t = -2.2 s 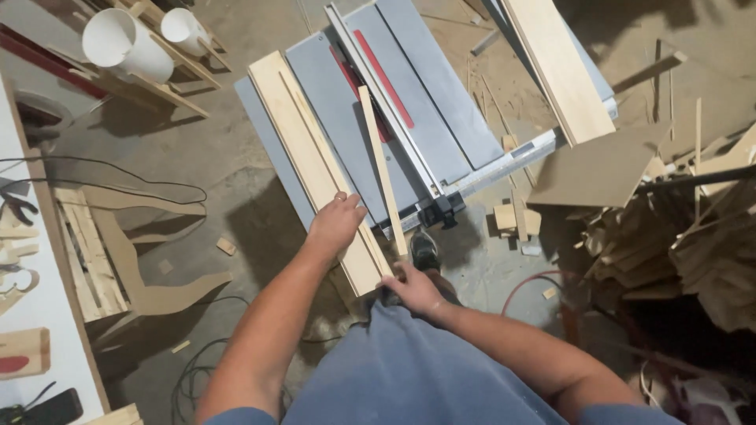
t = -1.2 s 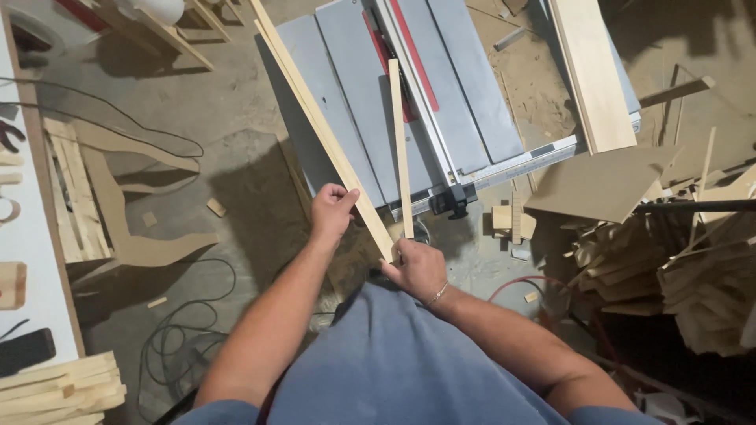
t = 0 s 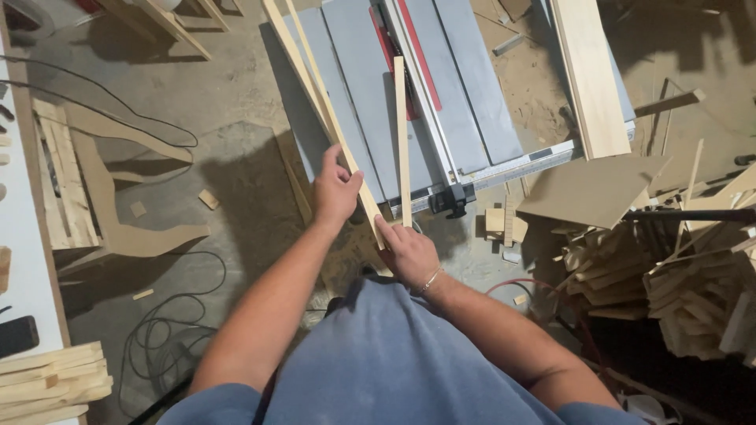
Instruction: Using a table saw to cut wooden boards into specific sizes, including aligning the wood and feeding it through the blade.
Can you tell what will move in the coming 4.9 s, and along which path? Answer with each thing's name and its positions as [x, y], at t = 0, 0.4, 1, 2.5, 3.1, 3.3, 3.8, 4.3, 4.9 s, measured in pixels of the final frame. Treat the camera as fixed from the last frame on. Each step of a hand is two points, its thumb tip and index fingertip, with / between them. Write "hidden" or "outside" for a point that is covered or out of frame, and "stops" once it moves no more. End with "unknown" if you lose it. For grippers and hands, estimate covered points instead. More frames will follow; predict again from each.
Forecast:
short thin wood strip: [403, 142] [403, 142] [403, 142] [403, 142] [403, 142] [403, 142] [403, 142] [403, 142] [390, 121]
left hand: [359, 175]/[343, 154] [367, 176]/[364, 165] [360, 179]/[358, 176] [369, 183]/[362, 179] [365, 173]/[357, 168] stops
right hand: [381, 248]/[376, 219] [372, 249]/[380, 222] [384, 243]/[393, 240] [386, 244]/[393, 225] [385, 243]/[397, 236] [386, 239]/[395, 239] [395, 247]/[403, 242] [412, 223]/[421, 225] [409, 226]/[410, 227]

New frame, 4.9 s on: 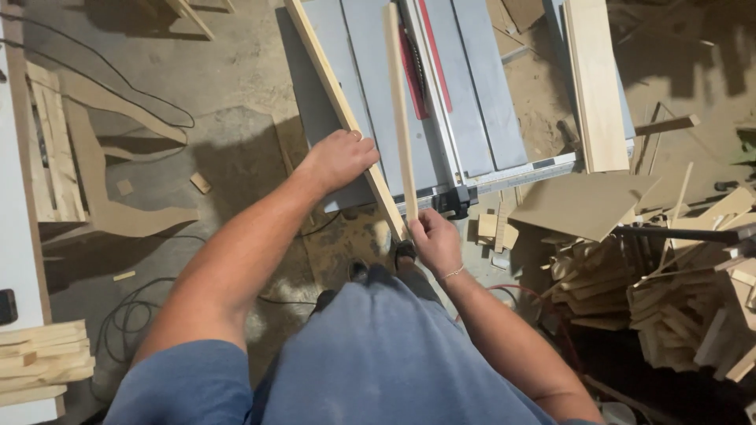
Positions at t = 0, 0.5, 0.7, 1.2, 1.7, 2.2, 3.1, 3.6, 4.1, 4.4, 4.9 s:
long wide pine boards: [340, 109] [337, 103] [336, 104] [337, 103] [337, 105] [332, 98] [331, 91] [335, 90] [348, 118] [350, 121] [353, 122]
long thin wood strip: [345, 111] [343, 106] [342, 107] [342, 106] [342, 108] [337, 99] [337, 92] [340, 92] [373, 113] [374, 112] [386, 109]
short thin wood strip: [402, 116] [377, 140] [372, 142] [368, 157] [369, 165] [361, 154] [357, 138] [358, 134] [387, 154] [386, 156] [398, 146]
left hand: [375, 161]/[365, 160] [376, 160]/[371, 155] [374, 162]/[376, 153] [375, 160]/[369, 157] [375, 164]/[365, 158] [370, 170]/[365, 162] [376, 185]/[370, 185] [382, 183]/[375, 185] [364, 225]/[344, 204] [358, 237]/[352, 232] [365, 212]/[371, 217]
right hand: [413, 222]/[413, 223] [400, 231]/[407, 230] [402, 234]/[405, 229] [399, 236]/[403, 223] [401, 235]/[403, 220] [392, 236]/[399, 216] [385, 227]/[402, 226] [388, 227]/[405, 225] [401, 215]/[402, 225] [407, 213]/[409, 220] [422, 214]/[429, 214]

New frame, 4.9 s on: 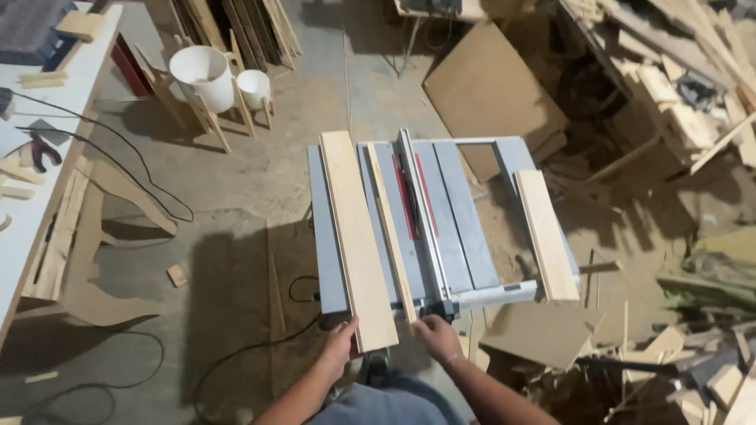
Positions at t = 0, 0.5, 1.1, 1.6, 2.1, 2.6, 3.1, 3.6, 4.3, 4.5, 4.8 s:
long wide pine boards: [357, 236] [349, 232] [349, 232] [349, 232] [349, 232] [349, 232] [342, 237] [338, 237] [343, 232] stops
long thin wood strip: [389, 229] [390, 225] [375, 188] [260, 214] [9, 359] [332, 184] [462, 227] [469, 235] stops
short thin wood strip: [396, 260] [393, 257] [369, 238] [281, 248] [72, 375] [348, 224] [468, 257] [468, 270] stops
left hand: [358, 318]/[361, 324] [339, 321]/[339, 330] [390, 235]/[396, 241] [294, 248]/[297, 258] [99, 366]/[93, 374] [354, 271]/[355, 263] [337, 323]/[328, 326] [344, 301]/[341, 318] [365, 301]/[341, 324] [366, 301]/[342, 324] [369, 302]/[344, 312]
right hand: [415, 322]/[419, 323] [403, 316]/[413, 320] [402, 304]/[391, 311] [383, 322]/[376, 317] unknown

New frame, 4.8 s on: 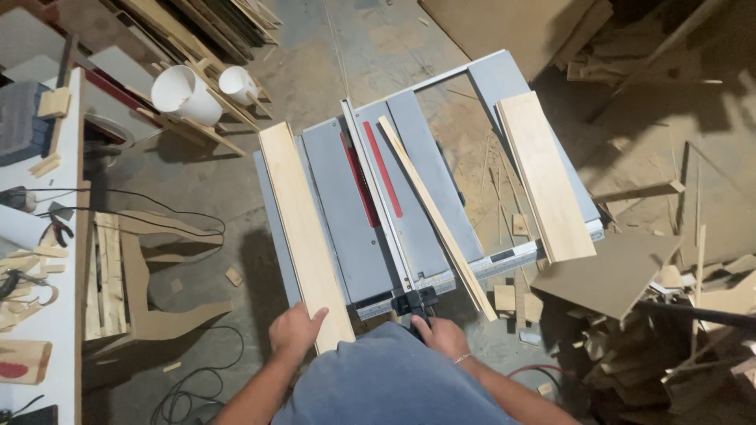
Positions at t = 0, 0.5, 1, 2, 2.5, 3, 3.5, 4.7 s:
long wide pine boards: [304, 234] [286, 219] stops
short thin wood strip: [448, 246] [448, 246] [448, 246] [436, 225] [373, 205] [365, 180] [369, 189] [368, 190]
left hand: [326, 310]/[307, 321] [385, 281]/[372, 245] [417, 277]/[399, 232] [404, 275]/[400, 231] [387, 250]/[386, 241] [378, 232]/[380, 236] [360, 203]/[360, 194] [396, 221]/[395, 211]
right hand: [414, 318]/[426, 343] [398, 308]/[412, 281] [467, 300]/[482, 290] [453, 301]/[457, 285] [405, 269]/[407, 254] [385, 252]/[385, 232] [391, 258]/[389, 240] [418, 313]/[428, 286]

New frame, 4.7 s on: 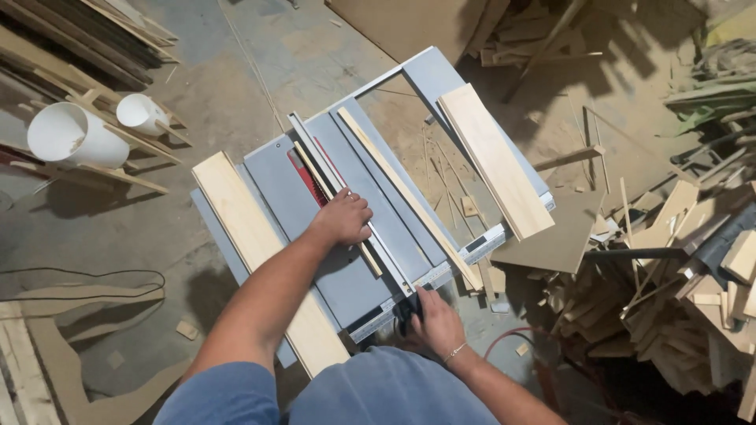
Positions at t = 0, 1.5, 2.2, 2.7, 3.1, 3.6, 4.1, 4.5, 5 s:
short thin wood strip: [334, 204] [336, 214] [331, 217] [351, 231] stops
left hand: [371, 230]/[365, 220] [344, 244]/[349, 250] [344, 236]/[341, 215] [321, 197]/[335, 190] [327, 215]/[346, 203] [326, 212]/[344, 189] [364, 221]/[355, 192] stops
right hand: [414, 317]/[416, 287] [408, 335]/[411, 298] [405, 333]/[406, 295] [416, 320]/[425, 288] [429, 316]/[438, 291] [435, 313]/[436, 302] [450, 308]/[428, 322] [461, 308]/[435, 317] [440, 296]/[427, 297]

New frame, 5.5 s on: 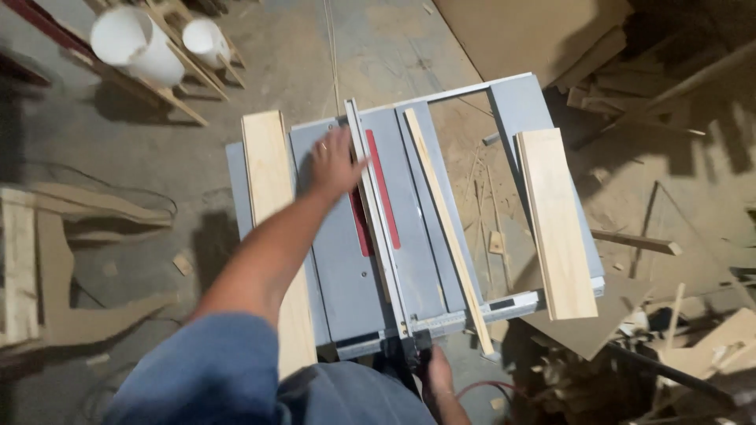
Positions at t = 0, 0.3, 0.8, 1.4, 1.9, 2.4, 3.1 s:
short thin wood strip: [379, 242] [369, 237] [367, 249] [369, 272] [366, 279] [361, 295] [429, 262]
left hand: [369, 162]/[350, 131] [361, 130]/[346, 128] [363, 173]/[358, 176] [357, 196]/[352, 184] [371, 294]/[362, 305] [388, 320]/[383, 329] [313, 324]/[312, 333]
right hand: [426, 346]/[420, 346] [455, 389]/[447, 393] [439, 356]/[423, 362] [411, 364]/[419, 351] [405, 365]/[420, 350] [402, 360]/[394, 362] [445, 333]/[460, 331]

